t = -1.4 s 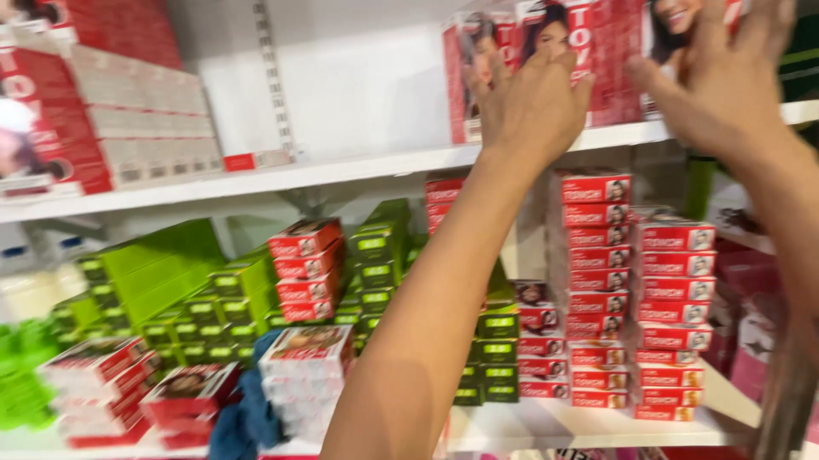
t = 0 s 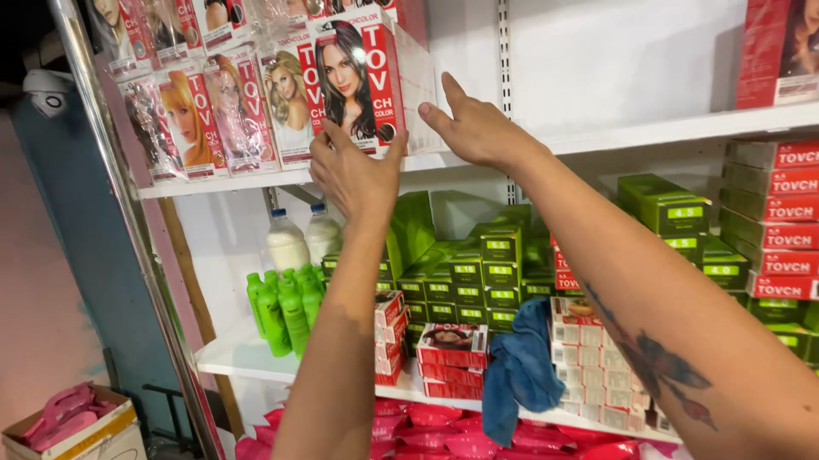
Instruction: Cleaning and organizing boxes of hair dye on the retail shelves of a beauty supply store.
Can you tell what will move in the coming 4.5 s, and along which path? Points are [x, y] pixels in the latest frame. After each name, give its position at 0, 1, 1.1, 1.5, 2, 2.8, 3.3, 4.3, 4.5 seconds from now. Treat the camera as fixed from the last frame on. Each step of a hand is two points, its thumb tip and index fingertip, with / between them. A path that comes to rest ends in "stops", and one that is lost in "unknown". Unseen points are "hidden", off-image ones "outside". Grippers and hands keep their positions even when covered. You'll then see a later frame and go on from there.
wrapped pack of TOVCH hair dye boxes with dark-haired model: [357, 84] [377, 83] [383, 82] [386, 83] [386, 90] [405, 88] [429, 91] [465, 81] [487, 79]
left hand: [403, 137]/[321, 121] [423, 138]/[339, 116] [427, 140]/[343, 116] [420, 127]/[353, 110] [427, 123]/[335, 100] [415, 77]/[361, 109] [439, 83]/[384, 108] [478, 68]/[431, 80] [500, 64]/[462, 78]
right hand: [421, 108]/[453, 76] [401, 106]/[406, 96] [405, 106]/[414, 96] [407, 109]/[410, 92] [412, 109]/[416, 87] [438, 70]/[419, 94] [452, 51]/[422, 85] [491, 47]/[488, 54] [513, 43]/[518, 48]

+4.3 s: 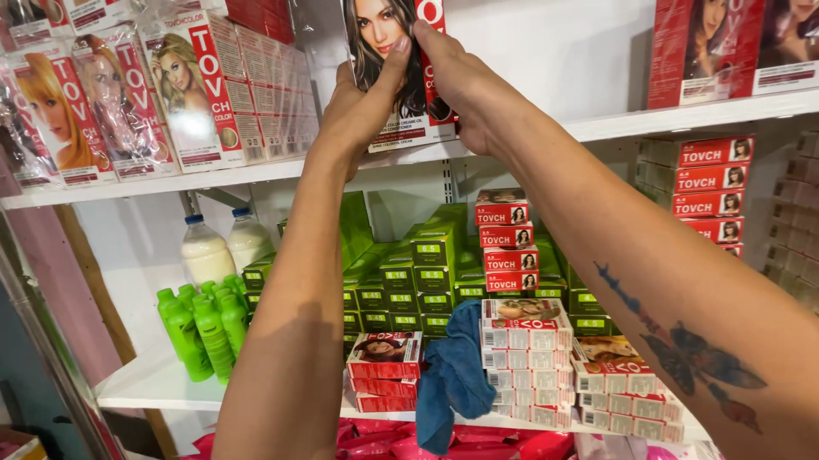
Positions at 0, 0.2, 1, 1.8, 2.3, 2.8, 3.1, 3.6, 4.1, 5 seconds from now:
wrapped pack of TOVCH hair dye boxes with dark-haired model: [399, 66] [423, 64] [452, 56] [544, 40] [645, 17] [683, 6] [699, 5] [696, 7] stops
left hand: [406, 47]/[359, 63] [429, 43]/[393, 61] [458, 30]/[404, 33] [562, 0]/[478, 1] outside outside outside outside/[602, 9] [705, 43]/[606, 13] [701, 47]/outside
right hand: [420, 24]/[420, 35] [443, 19]/[452, 29] outside/[433, 40] outside/[522, 21] outside outside outside outside outside outside

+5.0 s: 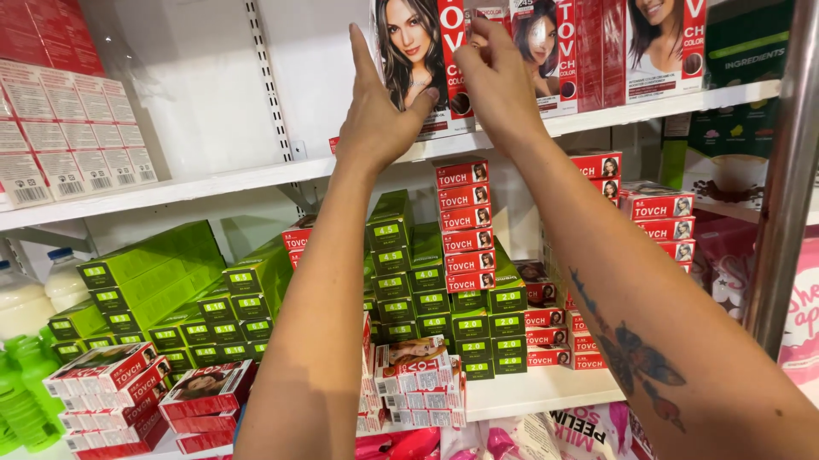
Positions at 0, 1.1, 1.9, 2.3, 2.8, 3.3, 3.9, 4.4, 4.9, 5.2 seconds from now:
wrapped pack of TOVCH hair dye boxes with dark-haired model: [425, 61] [425, 83] stops
wrapped pack of TOVCH hair dye boxes with blonde model: [26, 138] [26, 138] [26, 138] [26, 138] [26, 138] [26, 138] [26, 138] [26, 138] outside outside
left hand: [434, 94]/[343, 24] [444, 136]/[405, 87] [459, 157]/[412, 93] [399, 179]/[353, 116] [267, 210]/[225, 150] [135, 215]/[58, 165] outside outside outside outside
right hand: [462, 48]/[468, 22] [459, 127]/[451, 97] [465, 133]/[467, 80] [415, 144]/[419, 89] [279, 182]/[274, 125] [192, 218]/[196, 165] [33, 224]/[45, 157] outside/[77, 137] outside/[80, 137] outside/[45, 144]

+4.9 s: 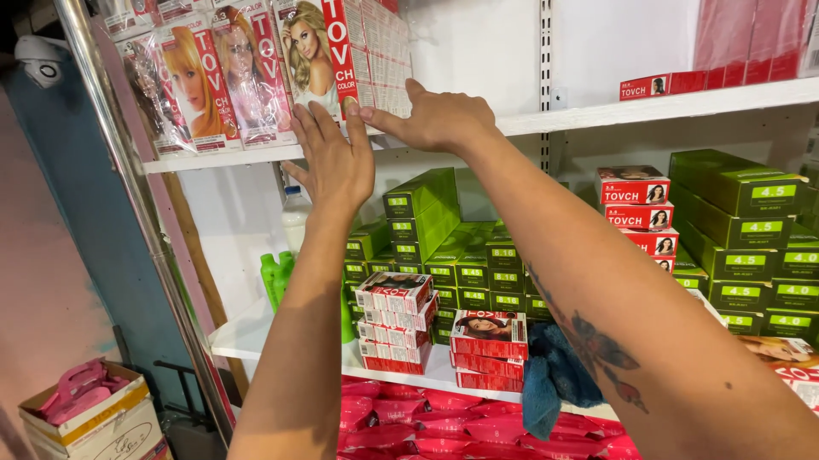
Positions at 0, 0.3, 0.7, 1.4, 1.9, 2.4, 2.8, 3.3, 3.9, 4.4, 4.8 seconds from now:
wrapped pack of TOVCH hair dye boxes with blonde model: [319, 59] [321, 57] [337, 51] [345, 56] [374, 59] [412, 49] [463, 42] [524, 28] [625, 8] outside outside
left hand: [353, 109]/[308, 104] [353, 105]/[316, 102] [374, 98]/[344, 91] [368, 114]/[305, 99] [369, 113]/[342, 96] [403, 101]/[362, 58] [448, 93]/[406, 49] [507, 80]/[462, 31] [594, 74]/outside [655, 61]/outside [675, 59]/outside
right hand: [363, 120]/[418, 77] [357, 121]/[394, 82] [380, 101]/[391, 97] [389, 99]/[401, 93] [418, 99]/[428, 94] [464, 74]/[468, 82] [519, 67]/[522, 76] [593, 48]/[592, 59] [699, 35]/[699, 46] [778, 20]/[781, 32] [804, 18]/[806, 26]

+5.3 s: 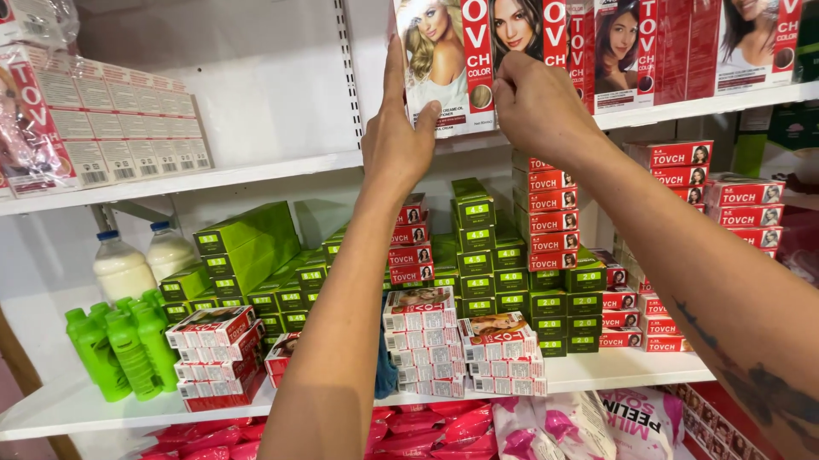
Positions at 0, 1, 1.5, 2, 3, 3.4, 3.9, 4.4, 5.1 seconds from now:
wrapped pack of TOVCH hair dye boxes with dark-haired model: [527, 41] [531, 54] [530, 57] [532, 56] [546, 80] stops
wrapped pack of TOVCH hair dye boxes with blonde model: [447, 61] [457, 58] [456, 60] [458, 60] [458, 90] stops
left hand: [434, 109]/[385, 35] [489, 120]/[393, 41] [487, 117]/[391, 41] [486, 119]/[388, 36] [547, 215]/[473, 134] [587, 371]/[529, 296] [437, 410]/[394, 369] [381, 395]/[367, 362] [387, 397]/[377, 355]
right hand: [498, 84]/[504, 88] [524, 97]/[540, 40] [510, 99]/[550, 22] [513, 95]/[577, 6] [557, 148]/[591, 54] [591, 333]/[600, 270] [493, 444]/[490, 389] [417, 408]/[400, 353] [426, 405]/[411, 346]

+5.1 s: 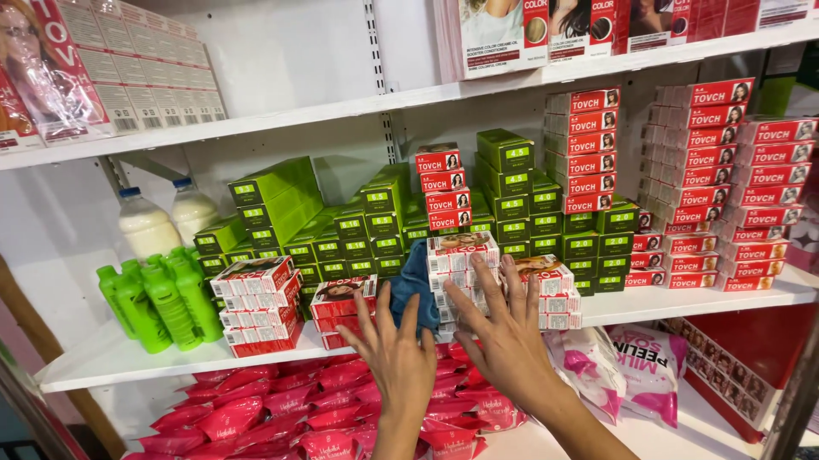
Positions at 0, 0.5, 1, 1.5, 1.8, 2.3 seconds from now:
left hand: [424, 332]/[413, 297] [455, 333]/[422, 271] [558, 327]/[557, 277] [559, 322]/[559, 295] [453, 330]/[427, 299] [412, 338]/[406, 298]
right hand: [462, 336]/[449, 284] [483, 326]/[478, 278] [607, 297]/[624, 246] [699, 310]/[721, 268] [548, 347]/[547, 307] [463, 345]/[446, 300]

